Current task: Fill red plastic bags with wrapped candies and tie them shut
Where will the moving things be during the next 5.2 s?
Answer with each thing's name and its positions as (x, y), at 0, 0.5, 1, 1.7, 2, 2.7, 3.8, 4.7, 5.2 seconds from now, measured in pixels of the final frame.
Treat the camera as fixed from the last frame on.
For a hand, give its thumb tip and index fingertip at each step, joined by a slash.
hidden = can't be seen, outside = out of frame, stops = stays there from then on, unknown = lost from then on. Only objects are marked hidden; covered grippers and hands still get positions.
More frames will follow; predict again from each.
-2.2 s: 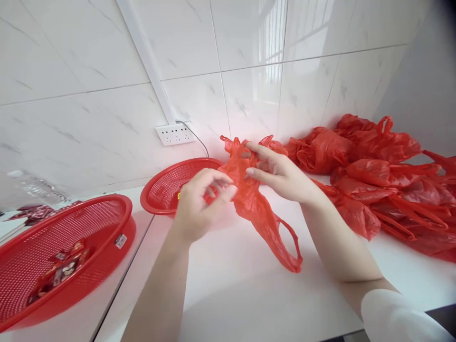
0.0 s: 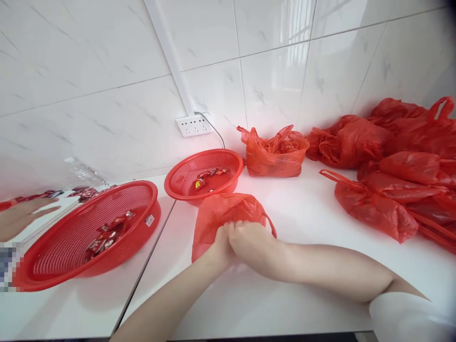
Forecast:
red plastic bag: hidden (230, 219) (235, 225) (240, 224) (240, 227) (240, 233) stops
small round red basket: (204, 177) (204, 177) (204, 177) (204, 177) (204, 177) (194, 163) (195, 154) (199, 155) (194, 160)
red candy with gold emblem: hidden hidden hidden hidden hidden (219, 168) hidden (224, 194) (222, 197)

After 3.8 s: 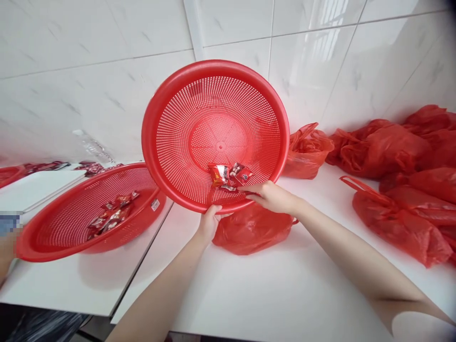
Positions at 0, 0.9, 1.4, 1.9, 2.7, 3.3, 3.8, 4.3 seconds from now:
small round red basket: (216, 139) (219, 141) (213, 146) (216, 145) (234, 143) (230, 144) stops
red candy with gold emblem: hidden (247, 188) (245, 191) (256, 219) stops
red wrapped candy: hidden hidden hidden (240, 178) (247, 178) (265, 189) (264, 187) (259, 194)
red and gold foil candy: (218, 174) (217, 175) (217, 177) (217, 177) (228, 178) stops
right hand: (250, 198)/(235, 192) (252, 174)/(241, 180) (249, 189)/(240, 184) (248, 183)/(244, 185) (249, 179)/(247, 180) (259, 164)/(266, 194) (265, 161)/(260, 188) (250, 173)/(261, 195)

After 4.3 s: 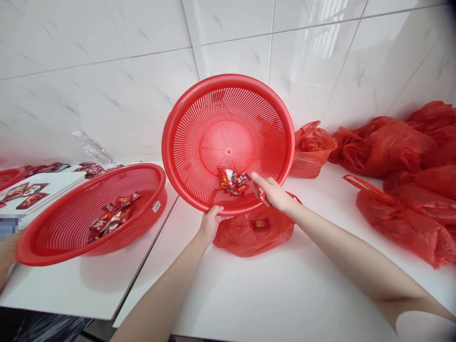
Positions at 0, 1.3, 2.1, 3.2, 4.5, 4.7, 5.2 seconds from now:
small round red basket: (228, 145) (238, 151) (232, 143) (226, 149) (234, 151) (247, 147) (216, 147)
red wrapped candy: (261, 195) (262, 219) hidden hidden hidden hidden hidden
dark red candy with white label: hidden (244, 183) (248, 213) (245, 231) stops
dark red and white candy: hidden hidden (245, 181) (245, 183) (261, 232) stops
red and gold foil candy: (227, 179) (230, 182) (227, 178) (228, 180) (232, 184) (237, 200) hidden
left hand: (224, 206)/(226, 199) (227, 208)/(231, 203) (226, 207)/(230, 201) (226, 207)/(232, 200) (230, 209)/(233, 200) (237, 213)/(238, 202) (220, 202)/(227, 199)
right hand: (252, 173)/(263, 195) (250, 177)/(246, 183) (244, 205)/(247, 208) (247, 192)/(246, 203) (246, 191)/(239, 184) (239, 212)/(232, 187) (241, 196)/(240, 197)

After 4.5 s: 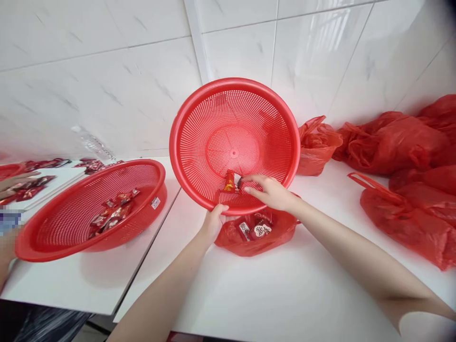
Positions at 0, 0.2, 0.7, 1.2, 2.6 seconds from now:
small round red basket: (234, 147) (248, 143) (216, 143) (224, 142) (205, 141)
red and gold foil candy: (232, 181) (237, 198) hidden hidden hidden
flat red candy packet: hidden hidden (240, 188) (254, 174) hidden
left hand: (231, 207)/(234, 197) (237, 211)/(239, 200) (220, 200)/(228, 196) (223, 202)/(226, 193) (205, 194)/(206, 190)
right hand: (246, 189)/(240, 182) (239, 210)/(232, 184) (242, 194)/(241, 195) (256, 167)/(248, 175) (246, 210)/(247, 211)

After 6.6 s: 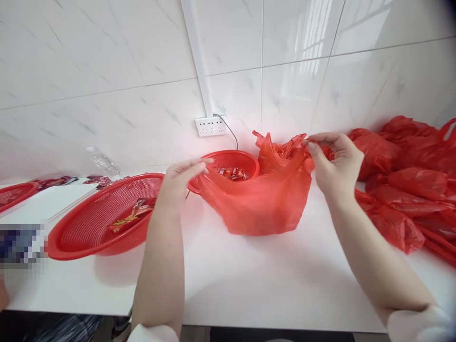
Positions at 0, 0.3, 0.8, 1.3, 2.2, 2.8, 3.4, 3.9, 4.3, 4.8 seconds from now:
red plastic bag: (258, 201) (257, 195) (261, 201) (251, 203) (283, 193) (297, 184) (300, 209) (445, 155) (451, 182) (438, 175)
left hand: (206, 166)/(211, 169) (260, 184)/(252, 153) (254, 169)/(261, 182) (259, 191)/(268, 185) (254, 186)/(274, 176) (260, 197)/(251, 211) (263, 207)/(259, 214) (258, 206)/(256, 197) (258, 207)/(256, 198) (258, 210)/(259, 203)
right hand: (312, 146)/(308, 140) (285, 162)/(276, 157) (266, 175)/(260, 171) (274, 204)/(272, 206) (272, 156)/(278, 172) (309, 152)/(307, 163) (286, 214)/(272, 200) (448, 148)/(439, 142) (433, 157)/(427, 166) (286, 150)/(284, 153)

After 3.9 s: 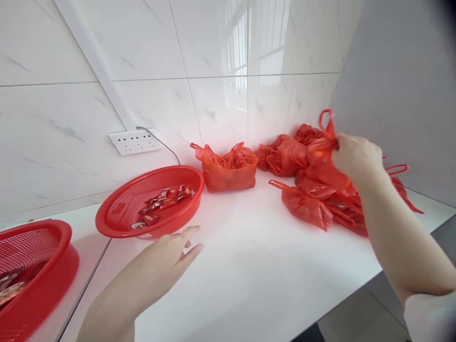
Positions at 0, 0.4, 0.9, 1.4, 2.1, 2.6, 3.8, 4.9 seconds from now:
red plastic bag: (328, 161) (336, 177) (325, 182) hidden hidden hidden hidden hidden
red plastic bag: hidden hidden (231, 162) (217, 178) (186, 218) (205, 232) (195, 260) (197, 268)
left hand: (196, 243)/(197, 228) (194, 247)/(196, 230) (193, 251)/(199, 237) (190, 232)/(181, 203) (172, 223)/(173, 221) (212, 259)/(213, 264) (198, 271)/(204, 242) (158, 247)/(159, 239)
right hand: (330, 152)/(325, 148) (326, 158)/(325, 164) (226, 165)/(225, 168) unknown

